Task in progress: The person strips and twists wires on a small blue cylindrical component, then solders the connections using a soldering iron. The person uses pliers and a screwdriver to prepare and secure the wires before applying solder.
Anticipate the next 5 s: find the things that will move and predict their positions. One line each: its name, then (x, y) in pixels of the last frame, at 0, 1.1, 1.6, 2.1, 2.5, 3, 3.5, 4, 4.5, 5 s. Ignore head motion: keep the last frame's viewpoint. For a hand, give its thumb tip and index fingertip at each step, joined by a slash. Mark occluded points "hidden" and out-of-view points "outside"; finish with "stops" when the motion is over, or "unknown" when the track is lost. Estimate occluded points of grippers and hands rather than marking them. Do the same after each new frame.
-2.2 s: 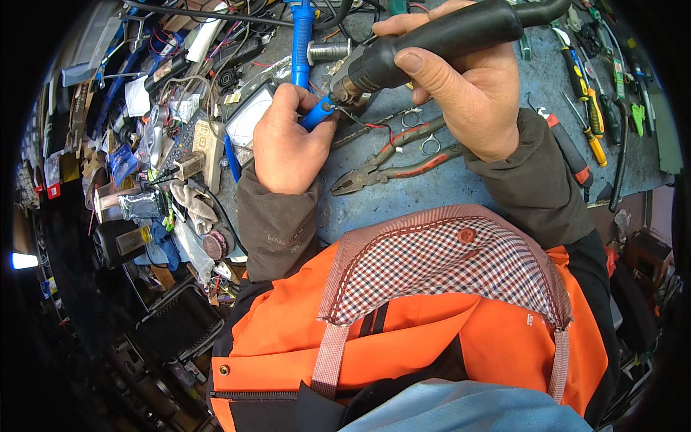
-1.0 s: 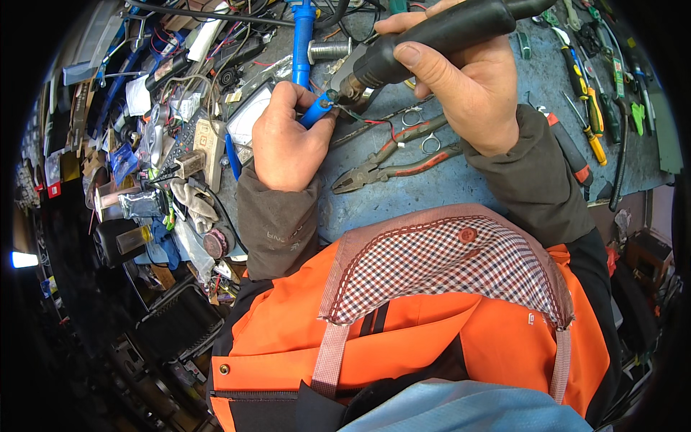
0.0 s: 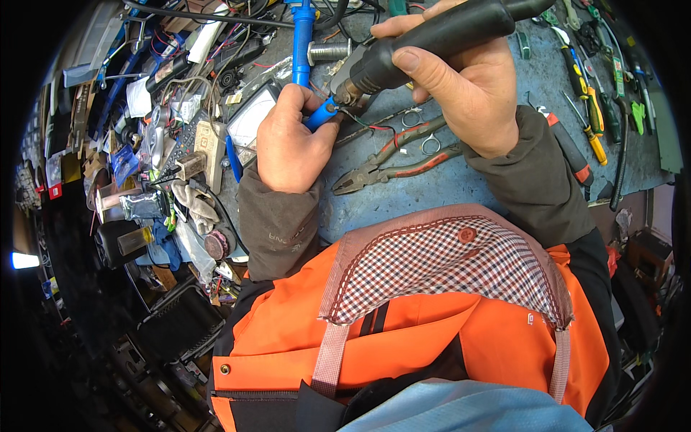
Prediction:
black hot air gun: (423, 42) (423, 38) (422, 41) (423, 41) (422, 38) (423, 43) (424, 38) (432, 57) outside hidden
blue battery pack with wires: (320, 114) (319, 115) (320, 115) (320, 114) (321, 114) (321, 115) (321, 114) (327, 118) (254, 107) (245, 104)
left hand: (333, 119)/(314, 107) (333, 120)/(313, 109) (332, 121)/(314, 108) (334, 119)/(313, 108) (334, 119)/(314, 108) (334, 121)/(315, 108) (335, 120)/(316, 107) (330, 124)/(316, 110) (268, 101)/(248, 103) (263, 93)/(239, 97)
right hand: (400, 56)/(398, 28) (401, 50)/(397, 27) (399, 56)/(395, 30) (402, 54)/(396, 31) (401, 49)/(396, 27) (399, 56)/(397, 33) (404, 48)/(398, 25) (413, 69)/(424, 29) unknown

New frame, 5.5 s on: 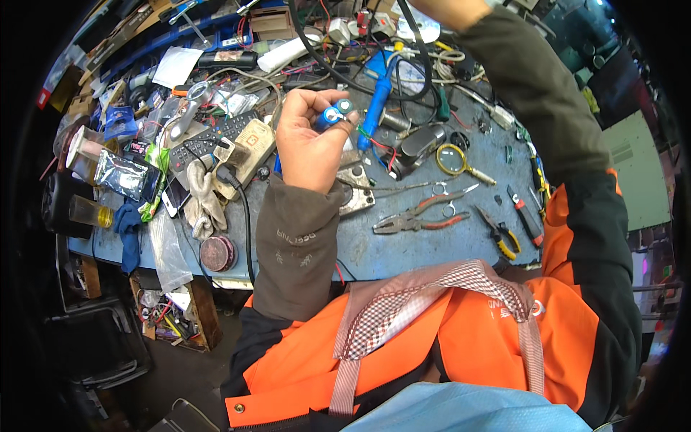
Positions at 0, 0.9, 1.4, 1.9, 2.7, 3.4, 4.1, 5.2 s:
blue battery pack with wires: (330, 116) (428, 153) (429, 154) (429, 156) (430, 158) (434, 163) (434, 163) (428, 158)
left hand: (356, 115)/(330, 108) (418, 155)/(436, 136) (415, 156)/(434, 135) (417, 155)/(437, 138) (411, 157)/(435, 138) (415, 164)/(438, 145) stops
right hand: outside (446, 154)/(439, 148) (444, 153)/(439, 149) (447, 156)/(440, 153) (443, 157)/(436, 160) (446, 161)/(442, 166) (447, 161)/(443, 166) (443, 154)/(442, 161)

